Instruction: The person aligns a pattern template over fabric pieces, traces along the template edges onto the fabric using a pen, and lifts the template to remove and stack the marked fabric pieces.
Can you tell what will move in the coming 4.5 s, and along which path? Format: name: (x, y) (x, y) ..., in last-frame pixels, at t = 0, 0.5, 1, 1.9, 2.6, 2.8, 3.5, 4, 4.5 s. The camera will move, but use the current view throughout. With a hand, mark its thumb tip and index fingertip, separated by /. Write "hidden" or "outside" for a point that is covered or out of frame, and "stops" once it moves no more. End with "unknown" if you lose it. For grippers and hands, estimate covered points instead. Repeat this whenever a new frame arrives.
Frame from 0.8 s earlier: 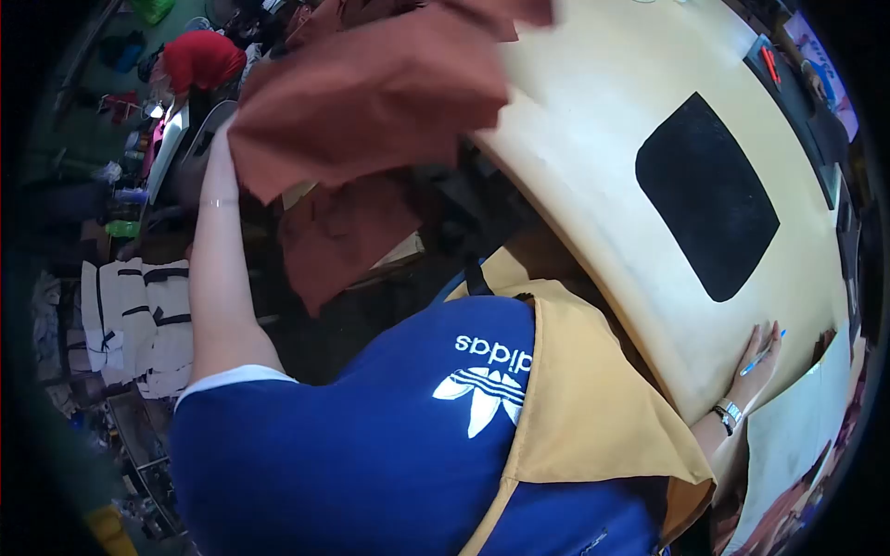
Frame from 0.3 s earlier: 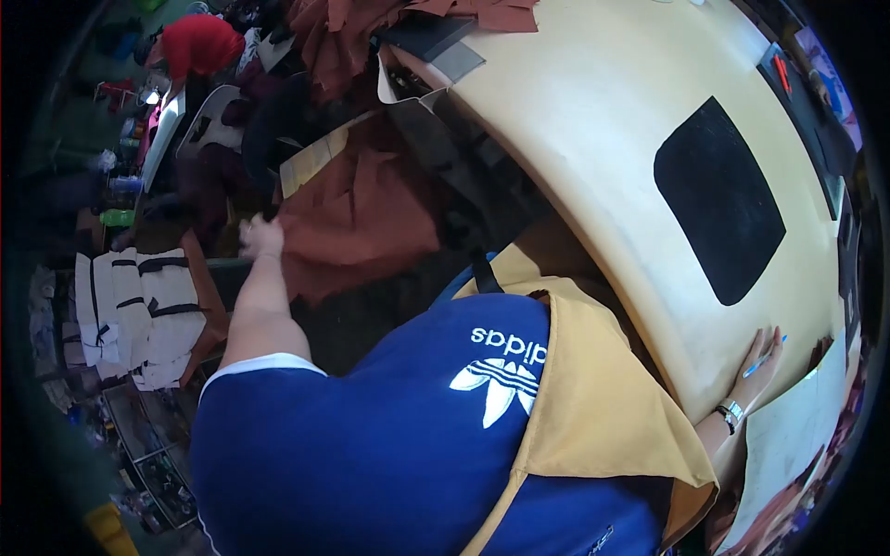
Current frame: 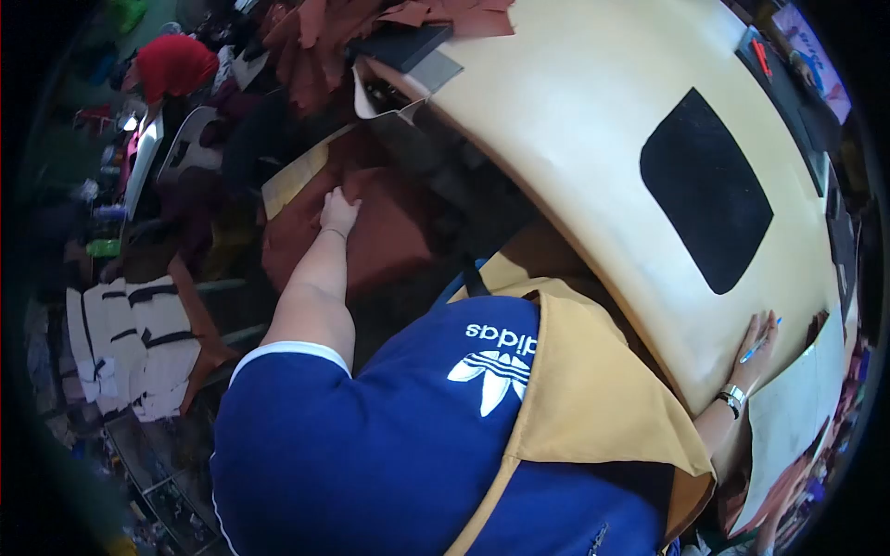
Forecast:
blue ballpoint pen: (758, 345) (749, 362) stops
left hand: (360, 201)/(343, 191) (334, 157)/(316, 145) unknown
right hand: (758, 318)/(772, 313) (757, 363)/(767, 344) (815, 407)/(825, 344) (695, 333)/(687, 262) (666, 365)/(667, 270) (646, 379)/(649, 277) (644, 408)/(664, 284) (651, 438)/(687, 312) (683, 545)/(785, 497)

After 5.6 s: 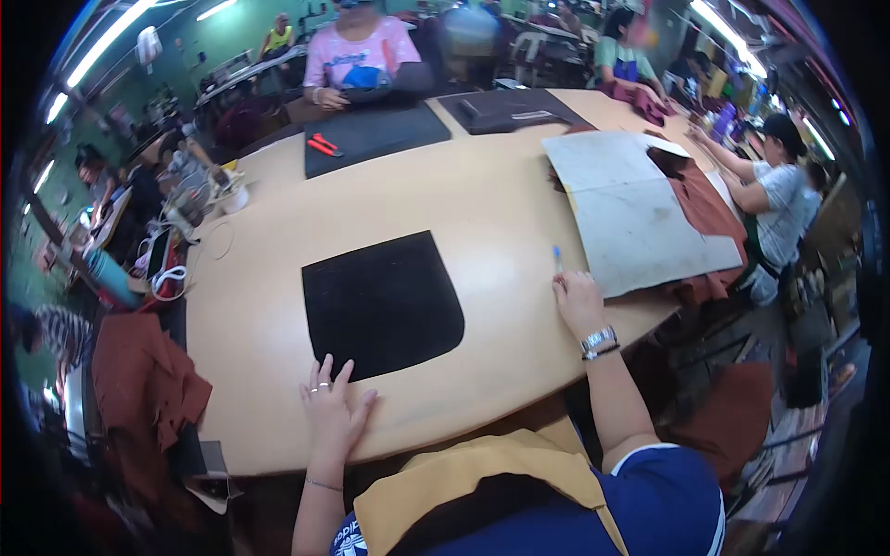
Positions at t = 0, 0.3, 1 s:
blue ballpoint pen: (559, 265) (516, 232) (499, 185)
right hand: (555, 287)/(558, 279) (522, 246)/(522, 234) (488, 191)/(495, 204)

